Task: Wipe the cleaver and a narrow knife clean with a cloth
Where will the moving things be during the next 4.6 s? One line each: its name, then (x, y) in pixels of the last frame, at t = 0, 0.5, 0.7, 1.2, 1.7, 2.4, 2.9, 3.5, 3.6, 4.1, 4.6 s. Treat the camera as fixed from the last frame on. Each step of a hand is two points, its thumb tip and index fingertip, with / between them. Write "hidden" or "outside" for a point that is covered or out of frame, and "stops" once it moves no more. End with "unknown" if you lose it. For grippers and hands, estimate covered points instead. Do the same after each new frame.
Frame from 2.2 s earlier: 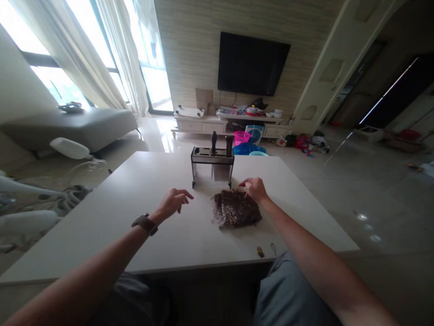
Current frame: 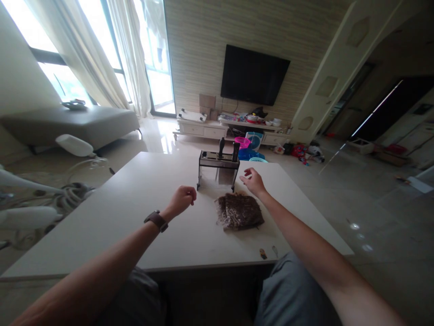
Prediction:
steel cleaver with black handle: (229, 169) (229, 157) (229, 150) (232, 147) (227, 135) (169, 185) (156, 178) (164, 177) (164, 177) (169, 170) (188, 153)
black and clear knife rack: (218, 171) (218, 171) (218, 171) (218, 171) (218, 171) (218, 171) (218, 171) (217, 174) (216, 173) (208, 168) (209, 168)
left hand: (190, 200)/(195, 201) (188, 200)/(193, 201) (187, 199)/(193, 201) (188, 203)/(194, 204) (193, 202)/(198, 204) (188, 182)/(191, 190) (182, 184)/(174, 185) (183, 184)/(173, 189) (183, 184)/(174, 188) (186, 185)/(178, 189) (192, 189)/(186, 195)

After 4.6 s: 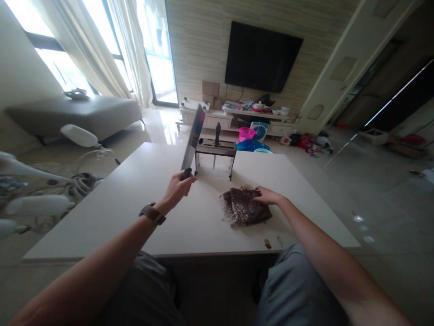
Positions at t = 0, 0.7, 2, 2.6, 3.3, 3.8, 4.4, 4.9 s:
steel cleaver with black handle: (193, 142) (220, 171) (229, 169) (231, 167) (242, 169) (240, 184) (237, 173) (237, 172)
fluffy brown and cream cloth: (245, 206) (248, 208) (267, 187) (276, 184) (275, 185) (290, 181) (264, 190) (269, 194)
left hand: (198, 179)/(192, 185) (203, 190)/(197, 192) (222, 196)/(214, 194) (224, 197)/(219, 192) (230, 204)/(225, 199) (226, 208)/(221, 204) (226, 205)/(224, 198) (226, 205)/(224, 197)
right hand: (253, 199)/(253, 190) (249, 198)/(252, 200) (248, 175)/(243, 172) (244, 182)/(246, 176) (243, 179)/(243, 175) (259, 172)/(258, 170) (235, 187)/(236, 181) (236, 186)/(237, 180)

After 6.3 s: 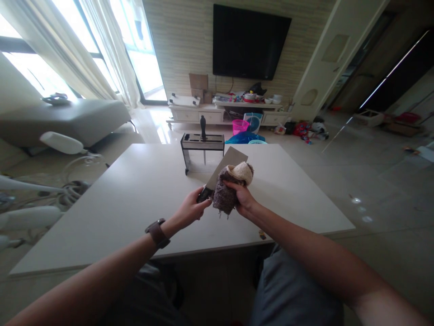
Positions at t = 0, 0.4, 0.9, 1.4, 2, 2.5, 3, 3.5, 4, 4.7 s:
steel cleaver with black handle: (222, 169) (223, 170) (222, 168) (222, 168) (222, 168) (222, 168) (222, 169) (222, 169) (224, 168) (227, 178)
fluffy brown and cream cloth: (231, 186) (231, 186) (231, 185) (230, 186) (230, 186) (230, 186) (230, 187) (230, 187) (235, 183) (251, 171)
right hand: (223, 182)/(224, 178) (223, 182)/(223, 178) (222, 182)/(223, 178) (223, 182)/(223, 178) (222, 183)/(223, 178) (222, 182)/(223, 179) (222, 182)/(223, 179) (222, 183)/(223, 179) (226, 179)/(227, 174) (245, 166)/(246, 163)

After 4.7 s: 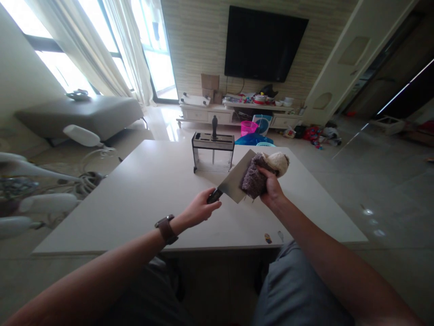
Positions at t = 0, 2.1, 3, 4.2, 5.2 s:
fluffy brown and cream cloth: (261, 173) (269, 170) (262, 171) (248, 181) (256, 174)
right hand: (255, 167)/(256, 164) (263, 165)/(263, 161) (257, 164)/(257, 161) (241, 177)/(240, 172) (250, 170)/(250, 165)

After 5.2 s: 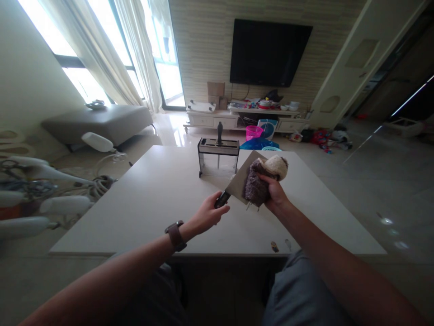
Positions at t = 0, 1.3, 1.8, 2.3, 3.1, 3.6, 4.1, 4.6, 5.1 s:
fluffy brown and cream cloth: (262, 179) (260, 182) (252, 187) (252, 187) (251, 189) stops
right hand: (255, 175)/(255, 170) (254, 178)/(254, 174) (247, 182)/(246, 178) (246, 183)/(244, 180) (245, 183)/(244, 180) (243, 185)/(242, 182) stops

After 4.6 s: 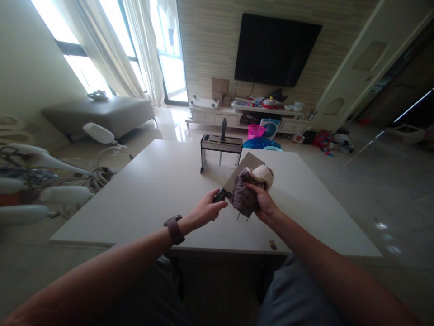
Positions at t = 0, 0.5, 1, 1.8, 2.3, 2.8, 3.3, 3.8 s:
steel cleaver with black handle: (239, 176) (239, 174) (244, 180) (243, 177) (239, 188) (235, 187) (237, 177) (239, 172)
fluffy brown and cream cloth: (250, 188) (250, 189) (272, 175) (261, 182) (275, 174) (268, 176) (271, 175) (247, 190)
left hand: (229, 203)/(225, 199) (230, 203)/(226, 199) (231, 205)/(228, 201) (233, 205)/(228, 201) (223, 198)/(222, 198) (218, 194)/(216, 198) (217, 185)/(217, 193) (225, 191)/(221, 196)
right hand: (244, 184)/(242, 180) (243, 186)/(243, 182) (266, 171)/(267, 166) (254, 179)/(255, 173) (268, 173)/(268, 169) (260, 175)/(263, 168) (267, 170)/(267, 167) (241, 186)/(242, 181)

